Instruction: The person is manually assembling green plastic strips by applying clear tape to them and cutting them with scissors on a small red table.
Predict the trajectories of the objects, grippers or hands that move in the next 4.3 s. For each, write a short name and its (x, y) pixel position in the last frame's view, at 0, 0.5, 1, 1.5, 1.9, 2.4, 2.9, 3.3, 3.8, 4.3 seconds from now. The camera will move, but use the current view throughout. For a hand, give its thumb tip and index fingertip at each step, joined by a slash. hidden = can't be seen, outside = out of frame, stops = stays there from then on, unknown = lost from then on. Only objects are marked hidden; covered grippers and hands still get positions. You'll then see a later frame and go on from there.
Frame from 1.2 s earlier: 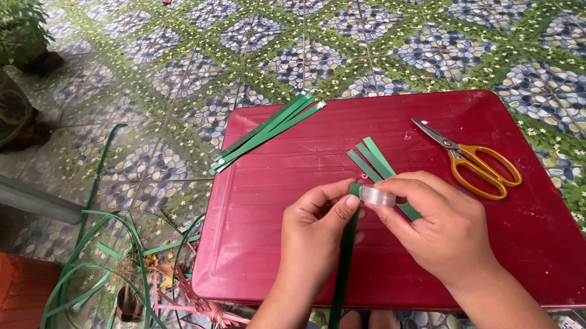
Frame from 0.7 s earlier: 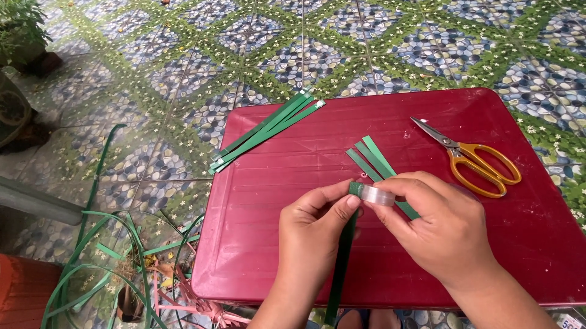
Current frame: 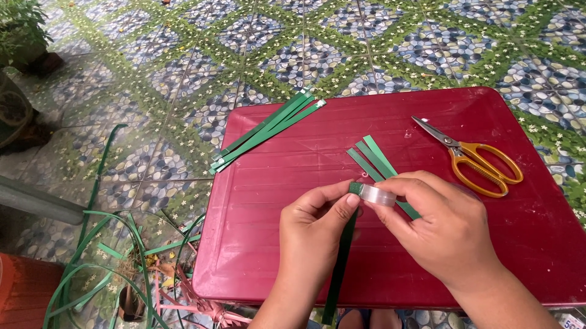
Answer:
green plastic strip: (343, 250) (342, 251) (327, 254) (331, 255) (331, 254) (344, 253) stops
left hand: (356, 198)/(354, 185) (355, 198)/(353, 185) (348, 191)/(342, 208) (355, 198)/(353, 213) (351, 196)/(348, 213) (345, 193)/(356, 194) (354, 196)/(361, 187) (356, 196)/(361, 188) (356, 195)/(361, 191) (355, 197)/(359, 194)

